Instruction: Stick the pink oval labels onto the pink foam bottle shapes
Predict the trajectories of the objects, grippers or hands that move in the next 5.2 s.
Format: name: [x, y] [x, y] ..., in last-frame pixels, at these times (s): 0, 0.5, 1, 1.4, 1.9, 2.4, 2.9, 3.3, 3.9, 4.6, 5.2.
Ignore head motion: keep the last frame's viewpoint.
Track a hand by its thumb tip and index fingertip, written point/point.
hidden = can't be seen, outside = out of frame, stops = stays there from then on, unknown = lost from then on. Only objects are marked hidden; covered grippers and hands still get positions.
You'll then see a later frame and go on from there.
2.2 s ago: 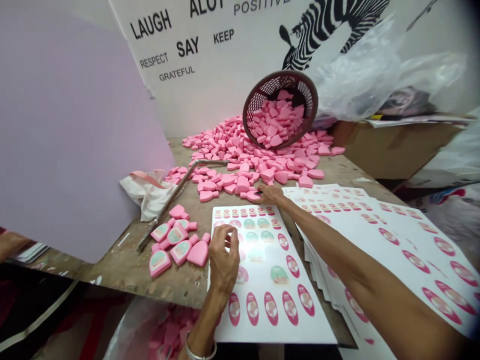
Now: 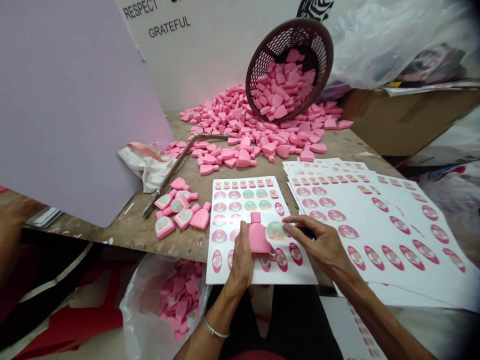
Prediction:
small black tweezers: [303, 229] [289, 236] [285, 235] [277, 223] [258, 165] [253, 197] [266, 212] [266, 214] [269, 217] [264, 216] [260, 215]
pink foam bottle: hidden [257, 235] [257, 234] [255, 239] [190, 213] [183, 209] stops
pink foam bottle: hidden hidden hidden hidden hidden [241, 209] [241, 223] [242, 222] [244, 219] [243, 219] [244, 223]
green rounded label: [276, 231] [261, 238] [261, 238] [256, 241] [212, 221] [182, 208] stops
green rounded label: hidden hidden hidden hidden [249, 216] hidden hidden hidden [245, 221] [244, 221] [244, 225]
right hand: [285, 226]/[285, 224] [268, 231]/[266, 229] [269, 232]/[266, 229] [259, 226]/[261, 219] [255, 168]/[255, 160] [251, 193]/[241, 189] [262, 212]/[263, 213] [260, 214]/[263, 214] [252, 214]/[249, 213] [250, 214]/[247, 214] [240, 225]/[248, 210]

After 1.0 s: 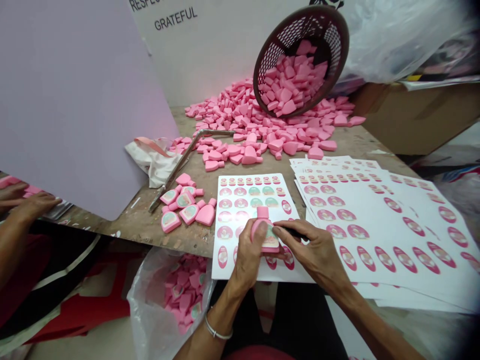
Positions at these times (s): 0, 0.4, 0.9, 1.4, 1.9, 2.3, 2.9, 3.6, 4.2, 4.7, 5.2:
small black tweezers: [294, 233] [285, 221] [266, 162] [261, 194] [273, 210] [273, 211] [277, 215] [272, 214] [268, 213] [255, 153] [248, 194]
pink foam bottle: [265, 232] [262, 236] [196, 210] [189, 205] stops
pink foam bottle: hidden hidden hidden [247, 206] [247, 220] [248, 219] [250, 216] [250, 216] [250, 221] [191, 215] [189, 231]
green rounded label: [269, 236] [263, 238] [218, 218] [188, 204] stops
green rounded label: hidden hidden [256, 213] hidden hidden hidden [252, 219] [251, 218] [250, 222] [218, 226] [188, 231]
left hand: [265, 222]/[269, 224] [271, 233]/[268, 224] [199, 200]/[193, 195] [243, 192]/[258, 203] [254, 211]/[251, 214] [255, 212]/[252, 213] [234, 204]/[250, 203] [245, 206]/[250, 206] [247, 216]/[244, 213] [192, 203]/[189, 199] [235, 193]/[235, 191]
right hand: [277, 229]/[274, 226] [267, 224]/[268, 216] [262, 165]/[262, 157] [259, 190]/[248, 186] [270, 210]/[270, 211] [266, 211]/[270, 212] [260, 211]/[257, 210] [258, 211]/[255, 211] [247, 222]/[255, 207] [246, 155]/[256, 153] [237, 196]/[239, 189]

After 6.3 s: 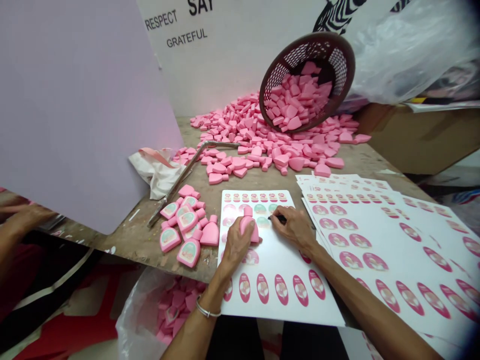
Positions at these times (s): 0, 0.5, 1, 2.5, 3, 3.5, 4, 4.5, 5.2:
small black tweezers: [279, 218] [280, 220] [289, 219] [270, 222] [250, 171] [258, 207] [294, 216] [291, 218] [300, 229]
pink foam bottle: [249, 226] [249, 226] [249, 226] [251, 233] [202, 220] [207, 207] stops
pink foam bottle: hidden hidden hidden hidden hidden [239, 203] [268, 223] stops
green rounded label: [263, 222] [263, 222] [264, 219] [251, 237] [204, 219] [210, 207] stops
green rounded label: [276, 219] [276, 219] [276, 219] [276, 219] [276, 219] hidden hidden hidden [271, 229]
left hand: [256, 219]/[254, 222] [256, 220]/[254, 222] [240, 215]/[254, 223] [245, 227]/[247, 222] [200, 211]/[194, 205] [245, 203]/[243, 200] [278, 216]/[273, 219] [277, 216]/[270, 218] [254, 212]/[276, 217]
right hand: [274, 216]/[273, 218] [273, 218]/[275, 220] [272, 217]/[272, 217] [250, 232]/[256, 216] [243, 175]/[248, 170] [248, 210]/[251, 204] [292, 215]/[290, 217] [285, 219]/[290, 220] [282, 225]/[278, 223]

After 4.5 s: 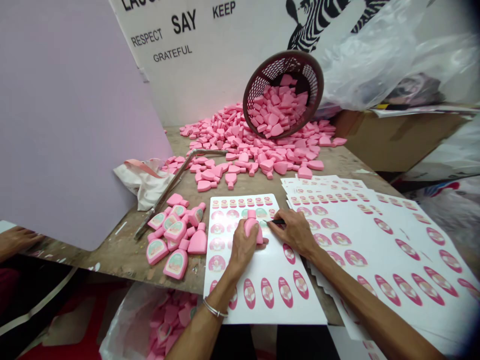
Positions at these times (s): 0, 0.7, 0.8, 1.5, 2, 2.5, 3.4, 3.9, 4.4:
small black tweezers: [276, 221] [280, 232] [279, 232] [274, 231] [269, 221] [272, 174] [273, 207] [275, 208] [279, 208]
pink foam bottle: [253, 228] [254, 230] [253, 231] [252, 231] [236, 239] [197, 213] [193, 220] stops
green rounded label: hidden [255, 233] [255, 233] [253, 233] [238, 241] [197, 212] [194, 220] stops
green rounded label: hidden hidden hidden hidden [247, 212] [247, 212] hidden hidden [262, 209]
left hand: [260, 220]/[256, 222] [237, 218]/[259, 221] [236, 218]/[258, 221] [258, 231]/[259, 226] [231, 227]/[237, 230] [210, 215]/[206, 204] [263, 206]/[258, 209] stops
right hand: [271, 222]/[275, 223] [263, 229]/[261, 227] [263, 230]/[260, 227] [261, 229]/[261, 225] [254, 228]/[257, 217] [270, 174]/[275, 175] [271, 207]/[272, 209] [272, 208]/[273, 211] [270, 207]/[276, 209]

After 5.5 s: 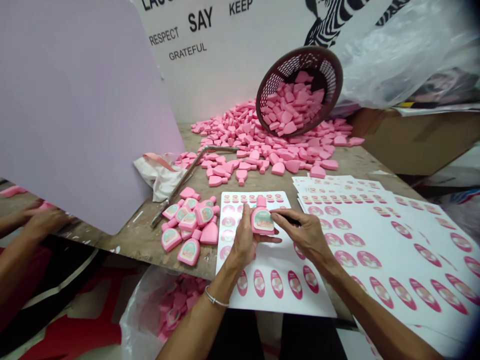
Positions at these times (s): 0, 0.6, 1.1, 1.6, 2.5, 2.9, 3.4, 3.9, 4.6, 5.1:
small black tweezers: [290, 219] [283, 213] [247, 179] [264, 196] [269, 204] [279, 206] [281, 217] [276, 216] [280, 224] hidden
pink foam bottle: [262, 218] [259, 222] [206, 210] [213, 222] stops
pink foam bottle: hidden hidden hidden [250, 210] [250, 210] [251, 213] [254, 218] [252, 218] [232, 253] hidden
green rounded label: [263, 220] [260, 223] [232, 222] [212, 221] stops
green rounded label: hidden hidden [258, 210] hidden hidden [258, 210] [256, 220] [255, 220] [236, 253] hidden
left hand: [250, 202]/[270, 211] [268, 219]/[269, 214] [206, 207]/[201, 204] [253, 211]/[256, 205] [258, 202]/[254, 205] [242, 199]/[257, 207] [240, 203]/[261, 209] [254, 210]/[260, 209] [234, 241]/[239, 244] [156, 280]/[157, 276]
right hand: [273, 216]/[269, 213] [264, 219]/[267, 210] [241, 180]/[249, 181] [255, 200]/[263, 207] [263, 204]/[267, 205] [267, 203]/[265, 204] [264, 214]/[260, 213] [260, 212]/[260, 214] [271, 224]/[272, 223] [242, 246]/[237, 212]

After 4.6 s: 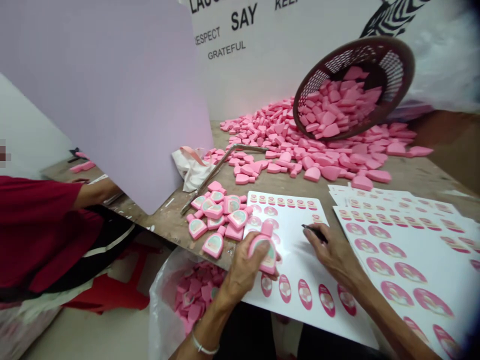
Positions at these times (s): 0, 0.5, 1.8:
left hand: [267, 239]/[270, 243] [185, 260]/[185, 257] [195, 207]/[201, 207]
right hand: [304, 230]/[304, 230] [269, 246]/[267, 212] [231, 220]/[221, 197]

